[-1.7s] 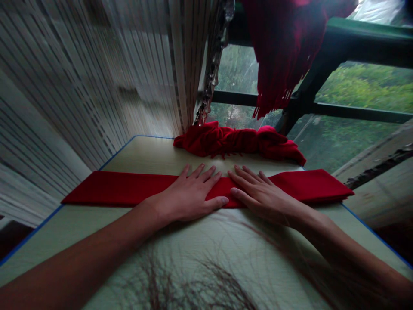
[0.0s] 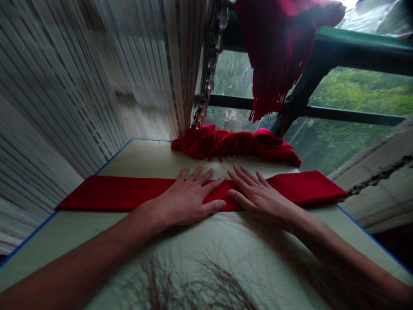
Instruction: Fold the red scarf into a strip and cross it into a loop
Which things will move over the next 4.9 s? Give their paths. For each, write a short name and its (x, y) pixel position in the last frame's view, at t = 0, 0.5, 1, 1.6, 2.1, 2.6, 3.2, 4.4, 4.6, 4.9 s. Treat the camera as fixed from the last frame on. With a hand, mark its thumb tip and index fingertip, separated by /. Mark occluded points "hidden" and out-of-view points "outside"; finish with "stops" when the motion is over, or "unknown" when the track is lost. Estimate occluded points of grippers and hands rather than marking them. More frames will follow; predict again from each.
right hand: (228, 194)/(227, 173) (227, 192)/(227, 173) (226, 195)/(225, 174) (224, 195)/(223, 173) (227, 193)/(225, 172) (227, 194)/(225, 174) (229, 192)/(227, 172) (220, 196)/(217, 172) (220, 200)/(214, 180) (221, 198)/(215, 176)

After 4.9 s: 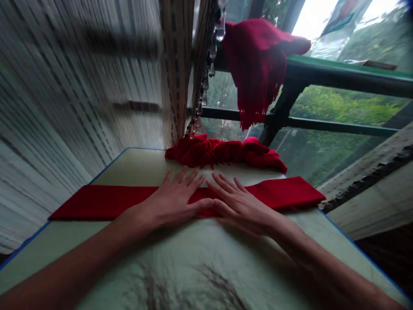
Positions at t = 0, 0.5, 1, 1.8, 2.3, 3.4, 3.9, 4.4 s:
red scarf folded into a strip: (191, 202) (191, 202) (191, 202) (200, 202) (195, 202) (192, 206) (176, 207) (181, 207)
left hand: (212, 205)/(205, 178) (208, 209)/(205, 184) (205, 205)/(203, 183) (248, 203)/(234, 182) (241, 204)/(230, 182) (199, 212)/(198, 186) unknown
right hand: (211, 205)/(206, 183) (213, 204)/(210, 183) (229, 186)/(223, 174) (289, 152)/(279, 157) (286, 155)/(273, 163) (283, 167)/(275, 167) (277, 170)/(271, 167) (258, 169)/(253, 163)

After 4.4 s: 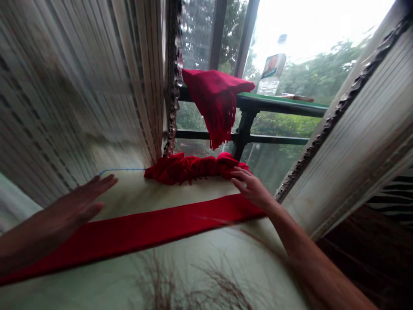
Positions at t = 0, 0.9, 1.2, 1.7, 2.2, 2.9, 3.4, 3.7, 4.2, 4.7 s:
red scarf folded into a strip: (161, 227) (174, 228) stops
left hand: (120, 203)/(127, 182) (175, 239)/(179, 205) stops
right hand: (228, 183)/(225, 177) (189, 222)/(187, 201) (184, 225)/(182, 199) (181, 227)/(180, 201) (185, 218)/(186, 194) (183, 226)/(185, 202) (186, 222)/(186, 199) (187, 221)/(187, 195) (186, 232)/(188, 198) (188, 226)/(188, 196)

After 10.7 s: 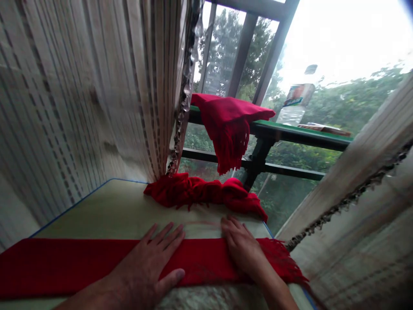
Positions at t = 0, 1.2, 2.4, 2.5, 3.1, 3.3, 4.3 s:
red scarf folded into a strip: (165, 262) (154, 259) (150, 258) (151, 257) (155, 257) (155, 258) hidden
left hand: (184, 270)/(187, 235) (189, 271)/(189, 233) (218, 256)/(210, 222) (242, 261)/(229, 224) (228, 269)/(219, 233) (202, 270)/(200, 234) (122, 222)/(130, 213)

